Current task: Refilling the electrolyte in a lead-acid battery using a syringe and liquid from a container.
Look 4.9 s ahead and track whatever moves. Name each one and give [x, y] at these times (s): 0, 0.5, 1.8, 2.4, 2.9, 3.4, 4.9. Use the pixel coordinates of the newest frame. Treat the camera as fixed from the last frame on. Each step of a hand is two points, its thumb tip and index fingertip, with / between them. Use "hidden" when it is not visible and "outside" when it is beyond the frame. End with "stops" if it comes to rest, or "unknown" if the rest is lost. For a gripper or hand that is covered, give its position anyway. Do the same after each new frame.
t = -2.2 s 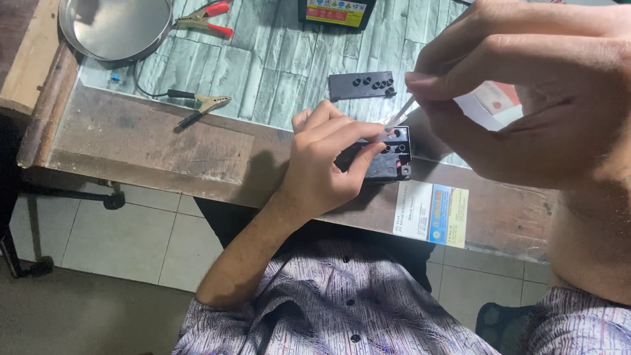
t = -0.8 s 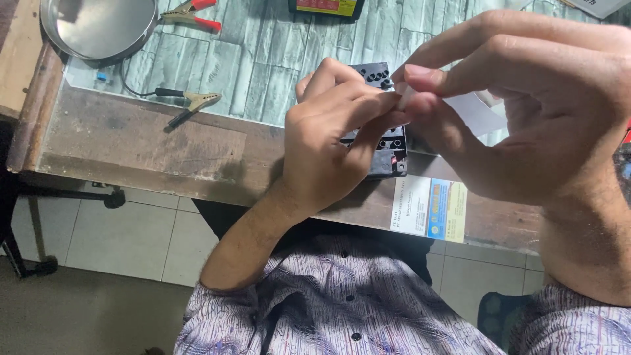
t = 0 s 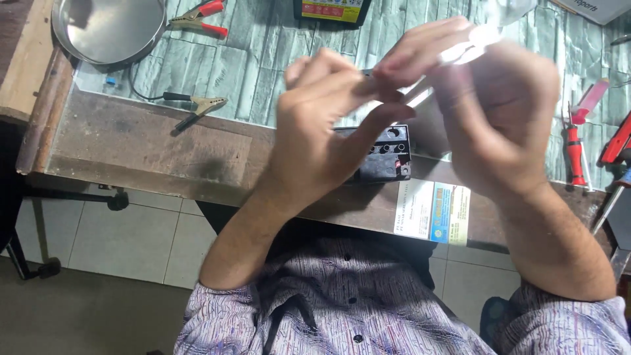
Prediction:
clear plastic syringe with white plunger: [424, 87] [474, 72] [448, 100] [419, 95] [417, 107] [415, 116] [421, 123]
left hand: [405, 123]/[398, 95] [388, 125]/[390, 66] [397, 138]/[399, 88] [424, 91]/[444, 65] [421, 95]/[437, 86] [423, 120]/[429, 97] [427, 112]/[448, 100]
right hand: [436, 63]/[399, 77] [558, 26]/[490, 104] [472, 83]/[469, 122] [451, 105]/[431, 119] [430, 119]/[404, 132] [395, 135]/[384, 122] [421, 145]/[433, 149]

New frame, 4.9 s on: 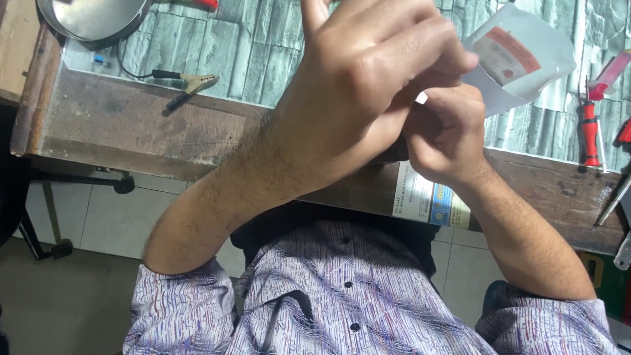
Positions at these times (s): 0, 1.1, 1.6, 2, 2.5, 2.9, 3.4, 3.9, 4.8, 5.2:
left hand: [425, 83]/[447, 68] [439, 44]/[416, 72] [444, 24]/[489, 45] [429, 59]/[443, 71] [457, 50]/[496, 45] [468, 39]/[463, 67] [456, 57]/[471, 68] [440, 49]/[488, 50] [423, 68]/[430, 78] [417, 51]/[460, 62]
right hand: [422, 123]/[435, 127] [421, 120]/[426, 121] [419, 116]/[412, 123] [427, 123]/[432, 129] [434, 102]/[420, 124] [428, 102]/[406, 101] [423, 100]/[436, 139] [421, 100]/[408, 121] [423, 96]/[417, 129] [421, 96]/[416, 133]

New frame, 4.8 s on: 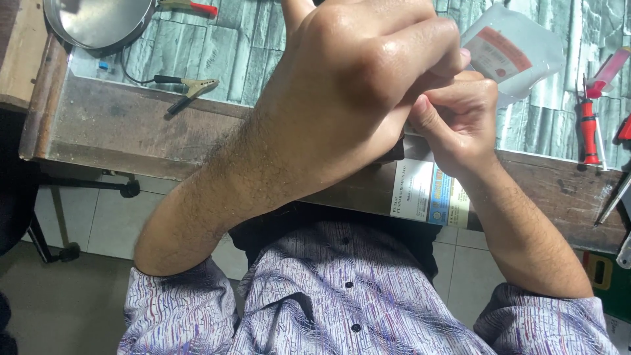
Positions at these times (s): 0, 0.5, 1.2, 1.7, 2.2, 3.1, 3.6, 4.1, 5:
clear plastic syringe with white plunger: hidden hidden hidden hidden hidden hidden [489, 43] [445, 64] [366, 103]
left hand: [410, 67]/[415, 77] [403, 51]/[442, 60] [425, 45]/[455, 54] [423, 61]/[416, 80] [415, 63]/[474, 44] [448, 54]/[460, 51] [461, 54]/[495, 21] unknown
right hand: [414, 96]/[411, 128] [412, 95]/[410, 132] [409, 97]/[418, 135] [409, 100]/[413, 129] [416, 101]/[425, 134] [414, 96]/[426, 138] [415, 104]/[416, 129] [405, 100]/[399, 121] [371, 102]/[362, 116]

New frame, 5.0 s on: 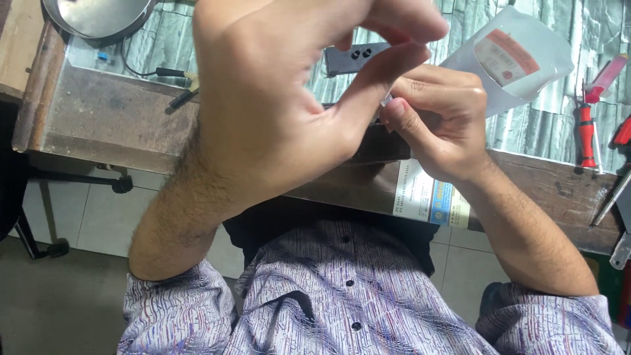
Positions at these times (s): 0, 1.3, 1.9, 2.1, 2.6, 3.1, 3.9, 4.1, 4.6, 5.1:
clear plastic syringe with white plunger: [386, 100] [366, 94] [620, 45] outside outside outside outside outside [626, 28] hidden
left hand: [414, 34]/[408, 40] [380, 29]/[391, 23] [415, 68]/[406, 50] [424, 78]/[418, 62] [454, 80]/[460, 62] [577, 43]/[603, 14] outside outside outside outside
right hand: [388, 99]/[375, 114] [371, 95]/[371, 116] outside/[597, 30] outside unknown

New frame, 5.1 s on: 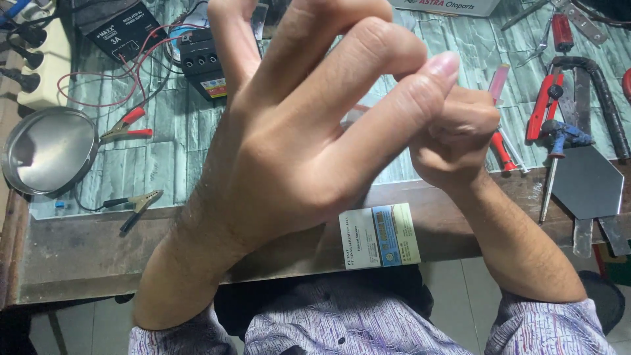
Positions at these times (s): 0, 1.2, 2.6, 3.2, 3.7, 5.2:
clear plastic syringe with white plunger: hidden hidden hidden [394, 160] [306, 168] [301, 178]
left hand: [432, 72]/[431, 78] [416, 81]/[397, 122] [436, 128]/[426, 139] [242, 120]/[233, 116] [270, 128]/[274, 135] [268, 193]/[276, 176]
right hand: [414, 121]/[429, 145] [412, 128]/[429, 147] [410, 121]/[407, 151] [412, 153]/[408, 147] [299, 180]/[298, 180] [317, 180]/[322, 181]

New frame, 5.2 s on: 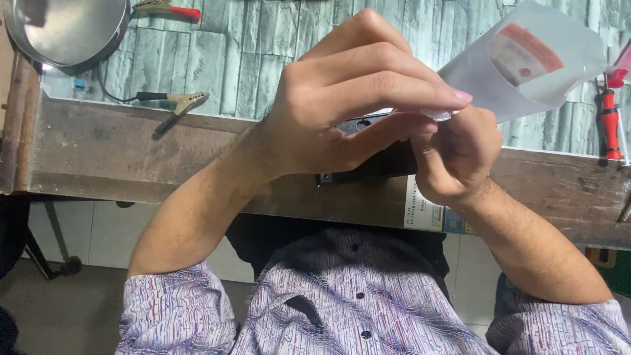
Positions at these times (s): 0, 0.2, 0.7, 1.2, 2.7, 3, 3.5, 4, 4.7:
clear plastic syringe with white plunger: [435, 114] hidden hidden hidden hidden [379, 119] [397, 118] hidden hidden
left hand: [435, 124]/[461, 101] [434, 123]/[451, 108] [401, 113]/[400, 104] [396, 120]/[390, 108] [397, 109]/[399, 109] [383, 75]/[404, 86] [405, 102]/[385, 121] [390, 102]/[378, 122] [391, 98]/[380, 122]
right hand: [427, 124]/[423, 126] [409, 129]/[393, 134] [375, 121]/[361, 127] [371, 133]/[385, 137] [387, 105]/[403, 135] [368, 127]/[368, 120] [379, 116]/[386, 132] [386, 112]/[400, 137] [386, 114]/[390, 138]

